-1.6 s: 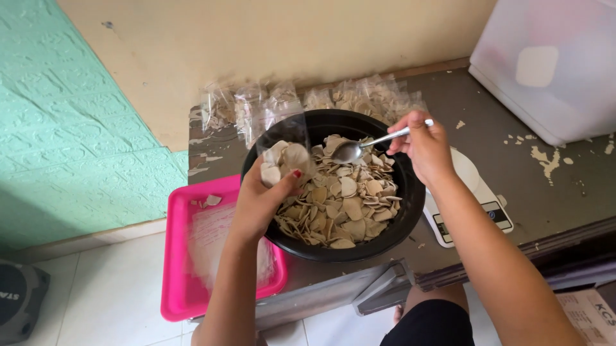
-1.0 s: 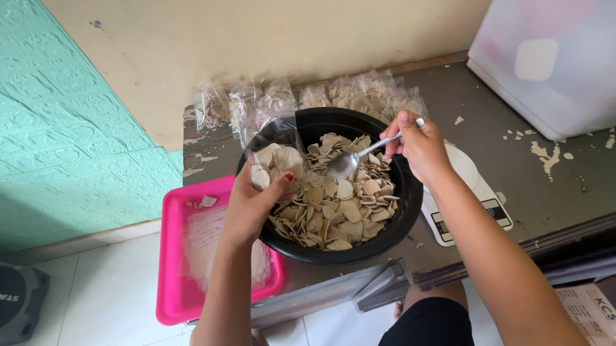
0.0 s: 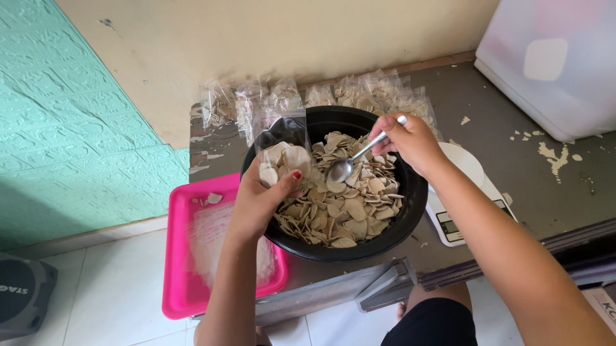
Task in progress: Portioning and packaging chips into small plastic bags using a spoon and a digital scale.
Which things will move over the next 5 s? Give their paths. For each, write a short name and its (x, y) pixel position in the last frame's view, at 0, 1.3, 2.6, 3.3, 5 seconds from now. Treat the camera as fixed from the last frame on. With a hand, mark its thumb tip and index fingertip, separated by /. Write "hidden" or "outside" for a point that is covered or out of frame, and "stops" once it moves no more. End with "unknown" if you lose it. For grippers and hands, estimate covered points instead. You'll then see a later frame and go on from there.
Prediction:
metal spoon: (364, 151) (365, 120) (349, 66) (347, 185) hidden
small clear plastic bag: (284, 157) (288, 155) (293, 160) (275, 155) (216, 98)
left hand: (298, 172)/(287, 152) (302, 176)/(292, 155) (300, 182)/(299, 154) (288, 170)/(276, 144) (219, 115)/(197, 100)
right hand: (381, 113)/(373, 130) (383, 59)/(377, 89) outside/(379, 36) (377, 212)/(368, 211) unknown

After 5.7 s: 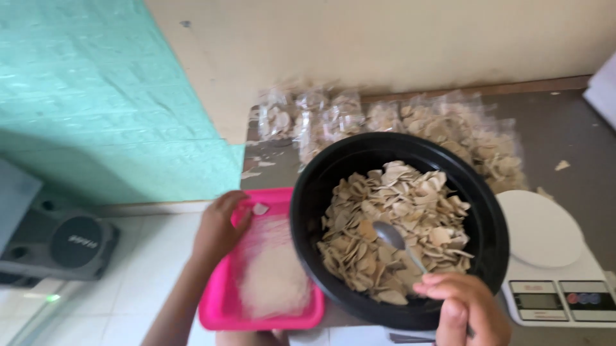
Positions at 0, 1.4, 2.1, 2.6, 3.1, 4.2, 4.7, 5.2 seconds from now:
metal spoon: (412, 256) (423, 288) (430, 159) (440, 169) (439, 170) (443, 166) (449, 163) (443, 177)
small clear plastic bag: hidden (249, 277) (357, 199) (360, 198) (363, 197) (363, 204) (360, 205) (357, 201)
left hand: (251, 212)/(250, 196) (230, 275)/(234, 266) (359, 199)/(346, 192) (361, 205)/(352, 195) (360, 206)/(356, 189) (359, 207)/(364, 195) (361, 205)/(358, 204) (361, 202)/(358, 201)
right hand: (460, 300)/(432, 290) (502, 301)/(459, 291) (515, 139)/(477, 146) (528, 150)/(492, 156) (521, 148)/(485, 158) (549, 154)/(495, 157) (575, 156)/(508, 159) (561, 154)/(501, 163)

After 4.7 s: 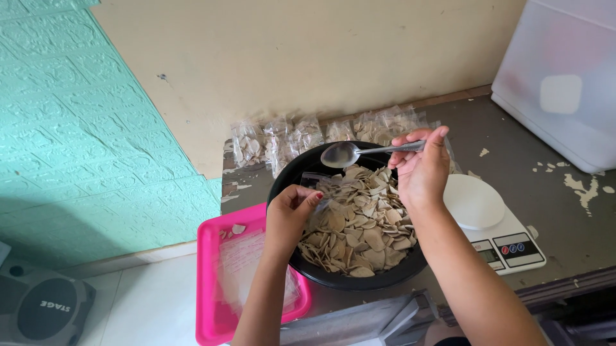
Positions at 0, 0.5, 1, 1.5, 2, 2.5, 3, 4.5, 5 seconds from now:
metal spoon: (375, 150) (373, 160) (362, 168) (352, 171) (342, 169) (365, 162) (377, 188) (345, 174) (345, 188)
small clear plastic bag: (319, 196) (315, 193) (314, 193) (332, 193) (316, 183) (331, 196) (337, 198) (319, 184) (327, 201)
left hand: (319, 195)/(317, 196) (318, 192)/(316, 193) (318, 191)/(316, 190) (328, 198)/(326, 184) (318, 196)/(299, 173) (325, 200)/(314, 177) (327, 214)/(318, 189) (318, 197)/(280, 164) (324, 195)/(323, 173)
right hand: (451, 129)/(413, 139) (442, 129)/(409, 144) (424, 133)/(394, 149) (381, 145)/(363, 157) (390, 143)/(368, 145) (414, 134)/(390, 140) (390, 145)/(379, 161) (395, 140)/(373, 152) (380, 140)/(362, 154)

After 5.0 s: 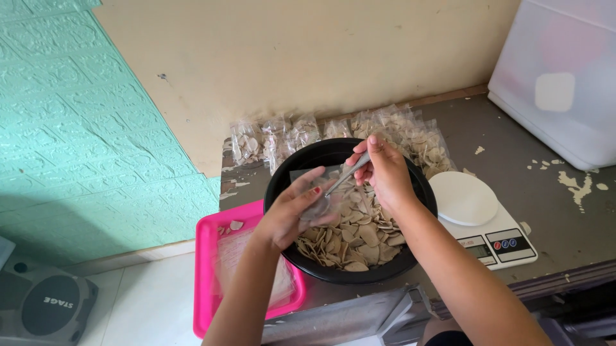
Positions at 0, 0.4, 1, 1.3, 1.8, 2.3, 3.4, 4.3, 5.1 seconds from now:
metal spoon: (340, 182) (340, 178) (336, 167) (335, 178) (378, 160) (348, 178) (343, 194) (347, 189) (387, 151)
small clear plastic bag: (322, 194) (323, 197) (320, 192) (319, 190) (306, 181) (301, 182) (296, 182) (288, 190) (289, 191)
left hand: (318, 188)/(319, 168) (317, 191)/(318, 168) (308, 186)/(311, 164) (303, 184)/(306, 164) (293, 184)/(291, 166) (281, 185)/(280, 168) (277, 186)/(277, 168) (269, 187)/(267, 171) (265, 188)/(265, 171)
right hand: (374, 135)/(357, 149) (371, 132)/(355, 147) (385, 130)/(365, 143) (374, 133)/(359, 150) (436, 127)/(408, 135) (352, 158)/(343, 173) (347, 165)/(344, 182) (355, 154)/(351, 172) (409, 105)/(401, 124)

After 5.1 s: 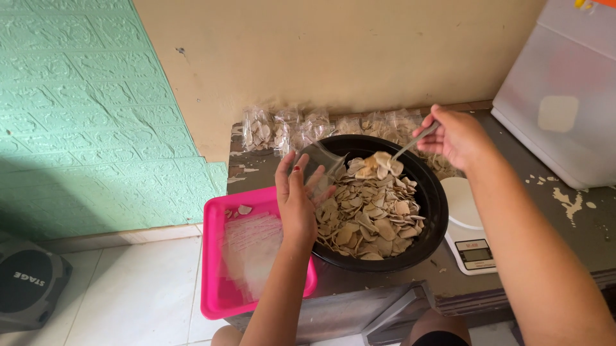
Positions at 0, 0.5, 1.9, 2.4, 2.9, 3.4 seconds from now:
metal spoon: (406, 148) (381, 126) (370, 134) (375, 154) (367, 159) (366, 164)
left hand: (295, 170)/(293, 153) (297, 167)/(299, 151) (282, 168)/(282, 154) (284, 169)/(282, 155) stops
right hand: (434, 105)/(423, 124) (408, 80)/(398, 100) (395, 119)/(387, 124) (387, 130)/(377, 143) (391, 129)/(380, 141) (385, 135)/(377, 149)

